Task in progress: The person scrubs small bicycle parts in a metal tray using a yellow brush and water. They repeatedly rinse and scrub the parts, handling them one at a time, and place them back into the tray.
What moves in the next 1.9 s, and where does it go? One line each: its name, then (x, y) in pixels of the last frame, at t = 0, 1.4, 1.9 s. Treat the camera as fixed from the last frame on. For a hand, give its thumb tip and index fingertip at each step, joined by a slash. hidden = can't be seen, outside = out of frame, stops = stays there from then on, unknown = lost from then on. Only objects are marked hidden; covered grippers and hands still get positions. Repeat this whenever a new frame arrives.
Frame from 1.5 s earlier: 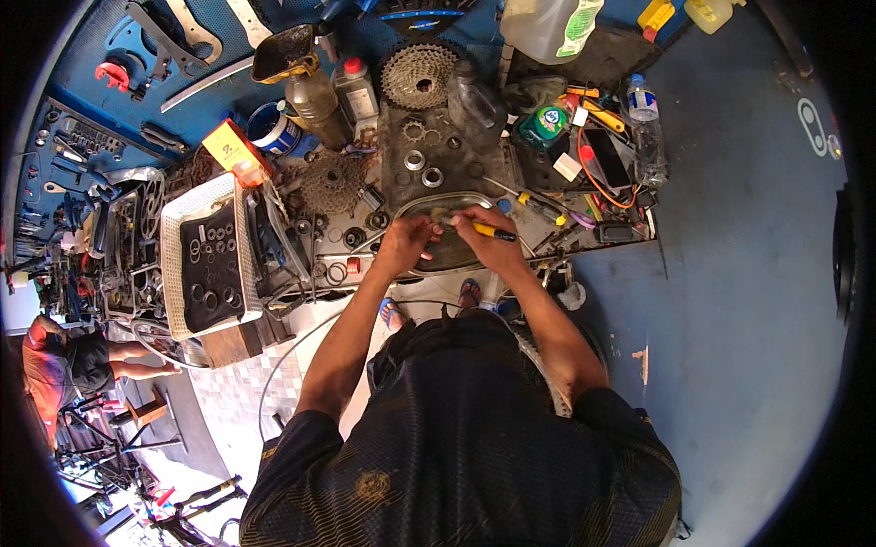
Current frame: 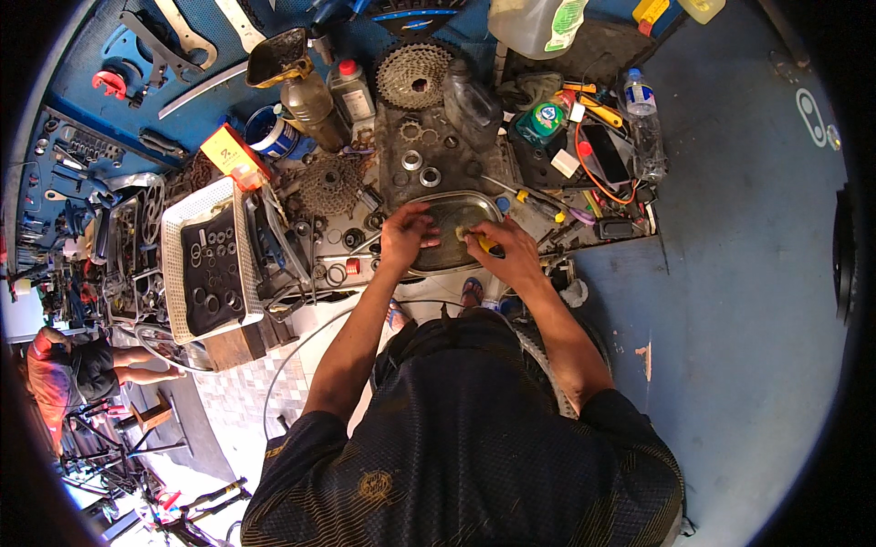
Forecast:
yellow and black handled brush: (483, 242) (488, 243) (485, 224)
right hand: (469, 242)/(476, 233) (476, 246)/(477, 232) (459, 223)/(459, 214)

